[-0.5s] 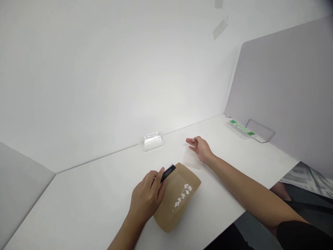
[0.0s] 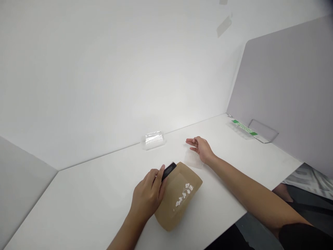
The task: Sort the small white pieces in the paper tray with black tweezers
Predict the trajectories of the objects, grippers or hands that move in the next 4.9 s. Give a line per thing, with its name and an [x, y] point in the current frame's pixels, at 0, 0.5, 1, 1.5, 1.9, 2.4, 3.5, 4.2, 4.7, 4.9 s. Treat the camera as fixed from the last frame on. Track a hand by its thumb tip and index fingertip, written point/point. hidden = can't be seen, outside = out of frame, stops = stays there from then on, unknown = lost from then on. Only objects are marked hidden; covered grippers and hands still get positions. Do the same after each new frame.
right hand: [194, 139]/[194, 142] [190, 136]/[187, 139] [186, 138]/[184, 140] [182, 148]/[181, 146] [175, 164]/[177, 167] [173, 166]/[179, 170] [173, 168]/[180, 171] [172, 174]/[179, 178] [173, 170]/[181, 174] [174, 170]/[181, 174]

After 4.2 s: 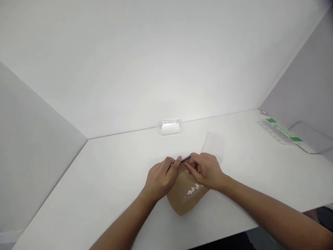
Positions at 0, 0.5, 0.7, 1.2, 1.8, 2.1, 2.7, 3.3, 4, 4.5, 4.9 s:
black tweezers: [182, 161] [181, 159] [181, 160] [181, 159] [181, 162] [181, 163] [183, 166] [183, 162] [180, 161] [174, 156] [174, 156]
brown paper tray: [188, 186] [188, 186] [188, 186] [188, 186] [188, 186] [188, 186] [188, 186] [188, 186] [188, 186] [186, 186] [186, 171]
left hand: [175, 166]/[182, 156] [175, 165]/[182, 155] [174, 165]/[182, 156] [174, 166]/[181, 155] [171, 168]/[185, 162] [172, 169]/[184, 163] [177, 174]/[183, 169] [176, 170]/[181, 161] [174, 168]/[179, 158] [170, 163]/[174, 153] [170, 163]/[174, 153]
right hand: [188, 162]/[195, 167] [189, 159]/[196, 164] [190, 159]/[197, 164] [189, 159]/[196, 165] [187, 162]/[195, 167] [186, 164]/[195, 168] [189, 169]/[192, 172] [192, 164]/[193, 169] [191, 161]/[193, 165] [185, 172]/[184, 173] [187, 165]/[180, 161]

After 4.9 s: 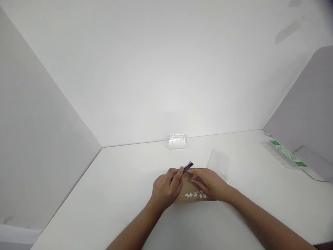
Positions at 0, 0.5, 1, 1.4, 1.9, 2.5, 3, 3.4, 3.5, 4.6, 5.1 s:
black tweezers: [183, 171] [183, 170] [185, 174] [185, 174] [187, 174] [187, 174] [185, 170] [184, 169] [183, 169] [189, 174] [190, 174]
clear plastic compartment box: [217, 165] [218, 160] [219, 161] hidden hidden hidden hidden hidden hidden [229, 162] [229, 162]
right hand: [194, 181]/[188, 176] [201, 167]/[201, 169] [203, 162]/[202, 164] [210, 155]/[211, 157] [211, 155]/[213, 157] [211, 156]/[213, 159] [210, 158]/[212, 160] [210, 159]/[211, 161] [209, 160]/[211, 161] [202, 171]/[203, 173] [203, 171]/[203, 173]

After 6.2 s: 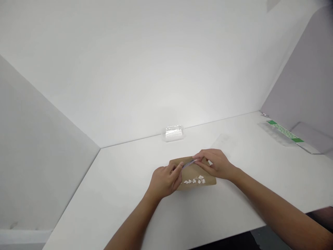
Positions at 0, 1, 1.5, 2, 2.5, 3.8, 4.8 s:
black tweezers: [185, 165] [181, 155] [179, 154] [178, 155] [177, 158] [188, 157] [187, 158]
left hand: [178, 173]/[183, 164] [175, 167]/[171, 154] [170, 162]/[161, 150] [168, 162]/[163, 165] [170, 161]/[163, 167] [177, 169]/[180, 169] [178, 169]/[178, 172]
right hand: [198, 162]/[195, 160] [202, 150]/[199, 150] [198, 150]/[197, 153] [197, 152]/[195, 153] [195, 155]/[197, 157] [198, 153]/[204, 161] [196, 158]/[204, 166]

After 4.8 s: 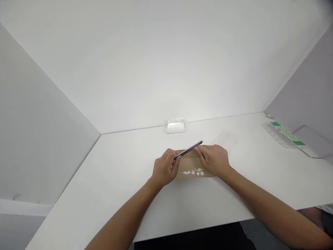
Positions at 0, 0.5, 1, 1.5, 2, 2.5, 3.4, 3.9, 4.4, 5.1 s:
black tweezers: [188, 150] [189, 152] [189, 153] [191, 154] [187, 151] [187, 150] [185, 150] [185, 149] [185, 150] [181, 153]
left hand: [178, 159]/[178, 162] [179, 161]/[178, 163] [180, 162]/[178, 165] [180, 163]/[178, 166] [178, 161]/[176, 166] [177, 160]/[177, 163] [177, 159]/[176, 161] [177, 159]/[177, 162] [175, 160]/[175, 163] [176, 161]/[171, 162]
right hand: [196, 150]/[203, 159] [198, 151]/[205, 158] [196, 154]/[204, 161] [193, 157]/[201, 163] [193, 152]/[199, 159] [195, 146]/[201, 154] [196, 144]/[200, 153] [196, 144]/[200, 153] [196, 143]/[201, 152] [195, 149]/[200, 156]

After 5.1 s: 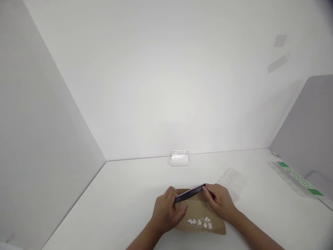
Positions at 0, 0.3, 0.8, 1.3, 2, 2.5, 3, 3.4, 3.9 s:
black tweezers: [189, 194] [186, 197] [185, 198] [186, 194] [188, 195] [192, 195] [193, 195] [194, 194] [196, 194]
left hand: [183, 204]/[178, 204] [179, 201]/[174, 205] [178, 198]/[170, 206] [176, 196]/[171, 204] [179, 201]/[177, 207] [181, 205]/[180, 210] stops
right hand: [203, 190]/[209, 198] [202, 193]/[208, 202] [201, 196]/[208, 205] [202, 193]/[210, 202] [202, 190]/[207, 198] [203, 188]/[207, 195] [200, 193]/[204, 202] [202, 192]/[207, 201] [201, 196]/[205, 205]

